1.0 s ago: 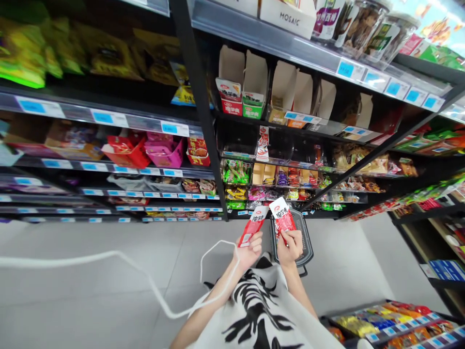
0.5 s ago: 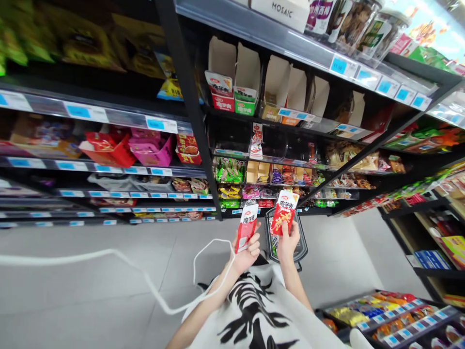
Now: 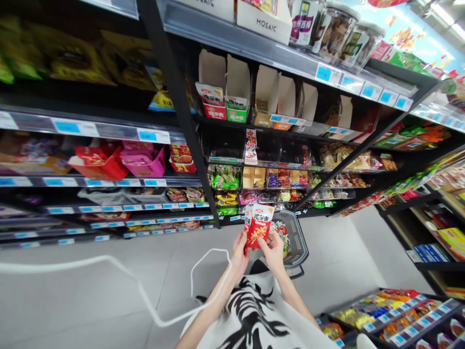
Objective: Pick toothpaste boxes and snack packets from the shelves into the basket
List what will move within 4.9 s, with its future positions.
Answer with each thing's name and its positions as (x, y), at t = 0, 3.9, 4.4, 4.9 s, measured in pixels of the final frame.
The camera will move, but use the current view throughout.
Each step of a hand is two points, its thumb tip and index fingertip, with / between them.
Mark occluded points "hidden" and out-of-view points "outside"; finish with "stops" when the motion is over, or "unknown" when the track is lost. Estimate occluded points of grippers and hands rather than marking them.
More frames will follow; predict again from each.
left hand: (245, 232)/(248, 234) (261, 269)/(261, 270) (250, 293)/(237, 280) (244, 280)/(235, 272)
right hand: (260, 238)/(262, 235) (288, 258)/(288, 256) (277, 240)/(281, 237) (271, 236)/(277, 235)

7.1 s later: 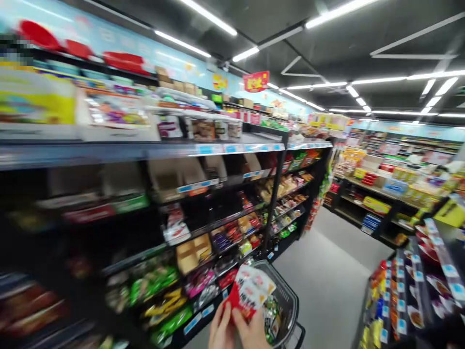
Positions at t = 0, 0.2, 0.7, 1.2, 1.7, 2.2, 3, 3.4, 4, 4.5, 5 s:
bunch of red and white snack packets: (250, 291) (234, 296) (198, 320) (184, 338) (191, 338) (164, 348) outside outside outside outside (33, 187)
left hand: (231, 300)/(230, 300) (217, 317)/(218, 311) (175, 341)/(178, 345) (175, 348)/(170, 337) (193, 341)/(180, 330) outside/(157, 341) outside outside outside/(167, 345) outside outside
right hand: (236, 312)/(242, 299) (228, 309)/(231, 295) (195, 328)/(199, 310) (201, 333)/(200, 329) (208, 319)/(209, 316) (235, 295)/(232, 301) (201, 323)/(201, 301) (211, 305)/(200, 305) (162, 335)/(152, 340) outside (93, 192)/(61, 186)

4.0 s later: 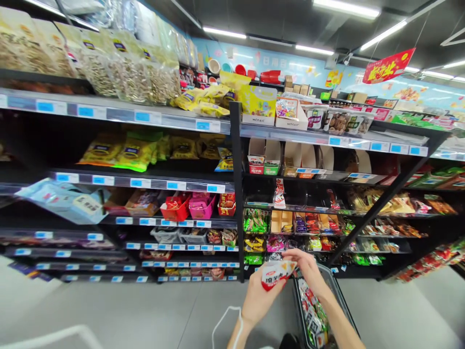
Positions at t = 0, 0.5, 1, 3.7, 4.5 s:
bunch of red and white snack packets: (275, 273) (273, 275) (261, 149) hidden hidden
left hand: (283, 279)/(281, 268) (276, 284)/(270, 263) (263, 284)/(263, 270) (305, 344)/outside (306, 335)/(310, 339)
right hand: (292, 259)/(280, 258) (278, 284)/(265, 281) (277, 158)/(268, 151) (304, 295)/(308, 290) unknown

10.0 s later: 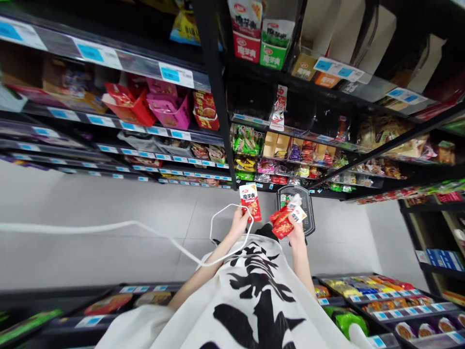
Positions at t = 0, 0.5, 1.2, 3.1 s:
left hand: (252, 207)/(251, 205) (259, 212)/(262, 209) (261, 219)/(260, 211) (264, 212)/(261, 202)
right hand: (289, 215)/(291, 211) (274, 220)/(278, 214) (276, 219)/(279, 214) (265, 209)/(263, 203)

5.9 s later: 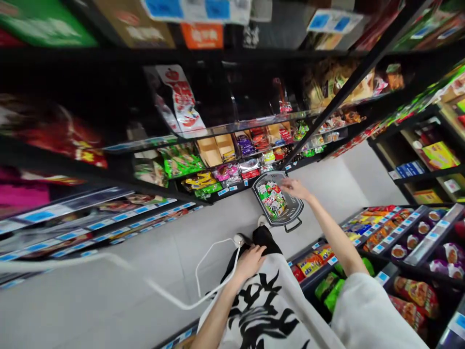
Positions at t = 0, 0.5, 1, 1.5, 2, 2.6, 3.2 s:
bunch of red and white snack packets: hidden hidden hidden (266, 200) (275, 199) (275, 195) (272, 188)
left hand: (264, 258)/(267, 249) (263, 237)/(262, 237) (271, 229)/(266, 221) (270, 225)/(267, 218) stops

